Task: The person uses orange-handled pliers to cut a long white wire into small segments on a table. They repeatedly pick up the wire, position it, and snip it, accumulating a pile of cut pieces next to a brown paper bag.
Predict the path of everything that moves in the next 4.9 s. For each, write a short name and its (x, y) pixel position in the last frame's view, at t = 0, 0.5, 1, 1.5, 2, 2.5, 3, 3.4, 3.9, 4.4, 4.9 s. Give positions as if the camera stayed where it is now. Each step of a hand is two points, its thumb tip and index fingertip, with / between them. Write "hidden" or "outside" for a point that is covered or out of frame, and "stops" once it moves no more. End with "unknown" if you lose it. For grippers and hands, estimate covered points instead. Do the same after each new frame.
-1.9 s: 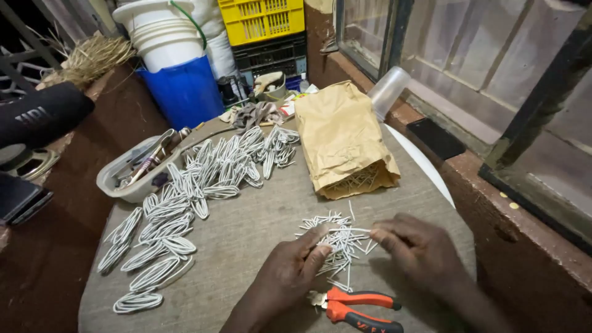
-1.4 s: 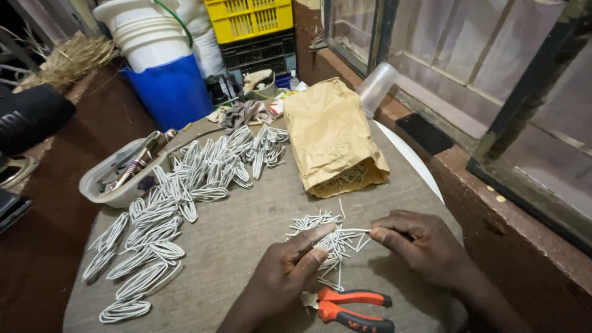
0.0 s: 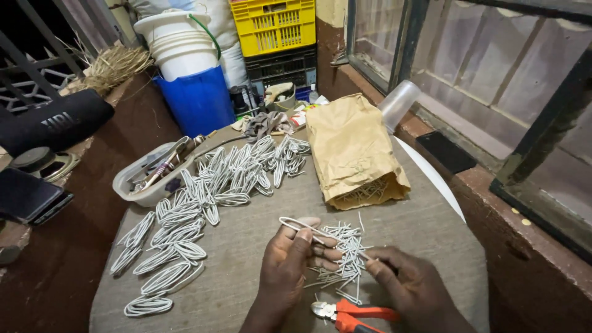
orange-handled pliers: (352, 316) (352, 316) (352, 316) (352, 316) (352, 316) (355, 315) (365, 277) (356, 267) (345, 276) (344, 273) (366, 269)
long white wire: (319, 233) (341, 225) (349, 236) (384, 246) (366, 241) (317, 237) (322, 232) (326, 232) (329, 231) (324, 228) (332, 240)
left hand: (308, 232)/(320, 223) (319, 245)/(327, 244) (298, 228)/(316, 245) (344, 277)/(330, 300) (340, 255)/(352, 242) (316, 244)/(314, 242) (311, 238)/(302, 257) (316, 238)/(318, 240) (322, 242)/(330, 242) (319, 239)/(315, 253) (327, 245)/(330, 247)
right hand: (369, 266)/(358, 261) (403, 239)/(394, 233) (402, 256)/(390, 248) (424, 232)/(418, 227) (381, 235)/(365, 220) outside/(382, 320) (373, 295)/(363, 309) (358, 289)/(354, 286) (350, 288)/(348, 304) (330, 307)/(365, 274) (357, 282)/(368, 283)

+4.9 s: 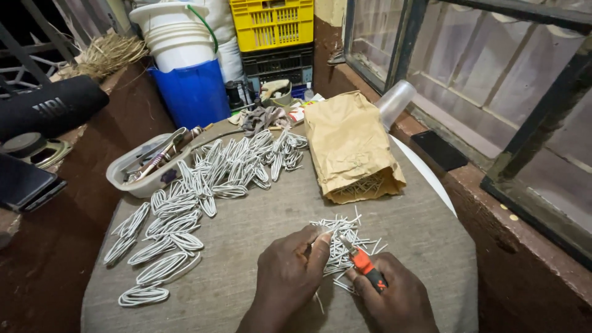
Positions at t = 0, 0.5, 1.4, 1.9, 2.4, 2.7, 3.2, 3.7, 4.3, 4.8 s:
orange-handled pliers: (362, 262) (356, 257) (356, 256) (362, 250) (358, 248) (361, 250) (354, 252) (346, 251) (353, 255) (360, 256)
long white wire: (329, 233) (331, 230) (333, 234) (334, 233) (325, 229) (320, 222) (322, 226) (320, 235) (330, 239) (318, 233)
left hand: (325, 237)/(327, 240) (324, 237)/(325, 241) (332, 244)/(333, 242) (328, 243)/(332, 238) (321, 238)/(329, 223) (312, 238)/(322, 239) (317, 237)/(314, 244) (319, 242)/(317, 247) (322, 251)/(325, 258) (307, 240)/(315, 247)
right hand: (353, 275)/(363, 276) (350, 272)/(345, 260) (346, 274)/(357, 232) (347, 261)/(351, 260) (345, 262)/(346, 271) (355, 266)/(355, 256) (353, 271)/(339, 243) (340, 266)/(350, 232) (335, 266)/(335, 267) (349, 272)/(358, 284)

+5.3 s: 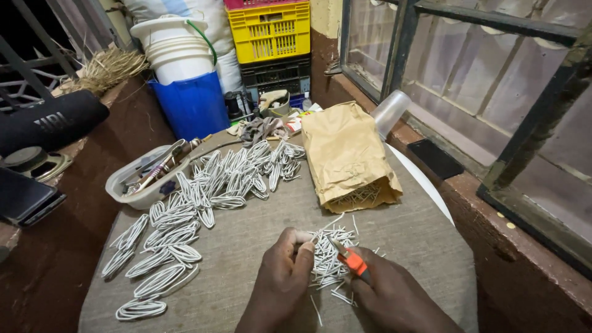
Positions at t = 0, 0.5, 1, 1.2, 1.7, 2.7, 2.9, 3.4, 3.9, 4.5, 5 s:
orange-handled pliers: (352, 262) (345, 260) (349, 263) (352, 261) (355, 264) (353, 254) (354, 255) (346, 264) (340, 261) (346, 260) (351, 268)
long white wire: (320, 231) (321, 245) (326, 247) (328, 248) (310, 237) (309, 229) (315, 233) (314, 241) (316, 246) (322, 244) (328, 251)
left hand: (311, 244)/(315, 253) (320, 250)/(322, 260) (324, 254)/(324, 259) (328, 253)/(329, 256) (313, 248)/(329, 237) (303, 240)/(317, 237) (303, 252)/(317, 240) (309, 248)/(313, 249) (315, 249)/(315, 250) (320, 250)/(319, 255) (326, 256)/(323, 264)
right hand: (352, 279)/(340, 248) (336, 272)/(339, 254) (335, 265)/(346, 264) (336, 268)/(339, 261) (343, 280)/(355, 292) (358, 273)/(349, 266) (361, 277)/(366, 275) (341, 281)/(363, 280) (335, 279)/(333, 266) (334, 280)/(334, 261) (338, 287)/(334, 290)

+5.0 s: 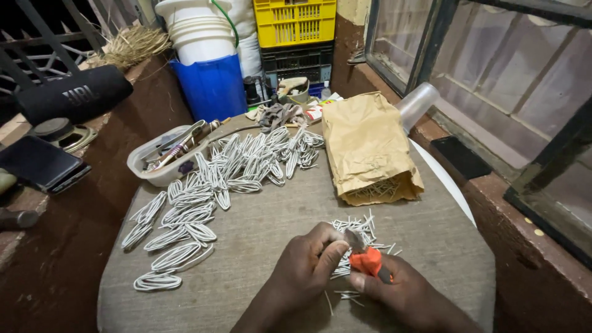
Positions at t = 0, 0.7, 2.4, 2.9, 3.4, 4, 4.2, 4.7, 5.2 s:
orange-handled pliers: (366, 260) (383, 280) hidden hidden (348, 300) (429, 310) stops
coiled white wire bundle: (166, 240) (166, 240) (166, 214) (190, 220) (286, 193) (373, 255) (375, 254) (404, 223) (393, 232)
small coiled white wire bundle: (200, 233) (200, 233) (218, 229) (234, 235) stops
left hand: (344, 245)/(340, 253) (351, 258)/(356, 249) (197, 213)/(201, 215) (182, 207)/(187, 203) (282, 208)/(280, 205) (350, 254)/(355, 254) (346, 255)/(354, 252) (355, 253)/(362, 212) (355, 241)/(366, 216)
right hand: (352, 277)/(347, 281) (373, 307)/(345, 303) unknown

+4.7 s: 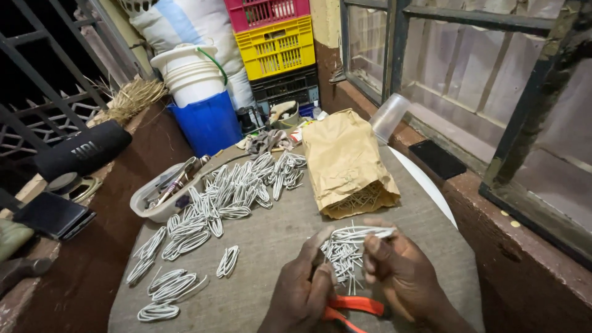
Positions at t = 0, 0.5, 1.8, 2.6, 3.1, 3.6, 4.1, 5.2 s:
coiled white wire bundle: (363, 234) (355, 243) (356, 237) (359, 223) (398, 218) (397, 229) (418, 215) (430, 217)
left hand: (325, 268)/(331, 227) (324, 256)/(337, 231) (327, 270)/(335, 242) (333, 272)/(341, 242) (332, 277)/(345, 247) (346, 282)/(359, 238) (342, 280)/(359, 265) (342, 283)/(356, 268)
right hand: (370, 241)/(369, 238) (375, 232)/(358, 238) (340, 250)/(353, 253) (381, 219)/(353, 232) (390, 209)/(380, 221) (382, 221)/(383, 243) (407, 203)/(390, 205) (414, 207)/(403, 211)

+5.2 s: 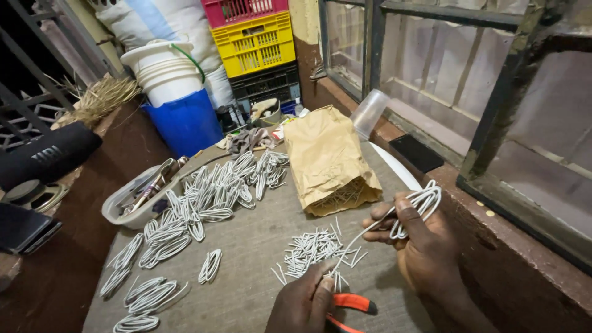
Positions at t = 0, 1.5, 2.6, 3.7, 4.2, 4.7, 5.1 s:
coiled white wire bundle: (415, 209) (354, 244) (361, 233) (383, 231) (394, 235) (395, 241) (401, 234)
left hand: (330, 279)/(343, 263) (288, 298)/(305, 260) (314, 264)/(333, 225) (340, 284)/(342, 247) (339, 280)/(339, 290) (339, 272)/(346, 281) (337, 276)/(341, 265)
right hand: (399, 199)/(388, 203) (358, 261)/(340, 261) (388, 227)/(364, 216) (365, 230)/(358, 223) (368, 245)/(367, 238) (367, 251)/(367, 243) (381, 243)/(378, 233)

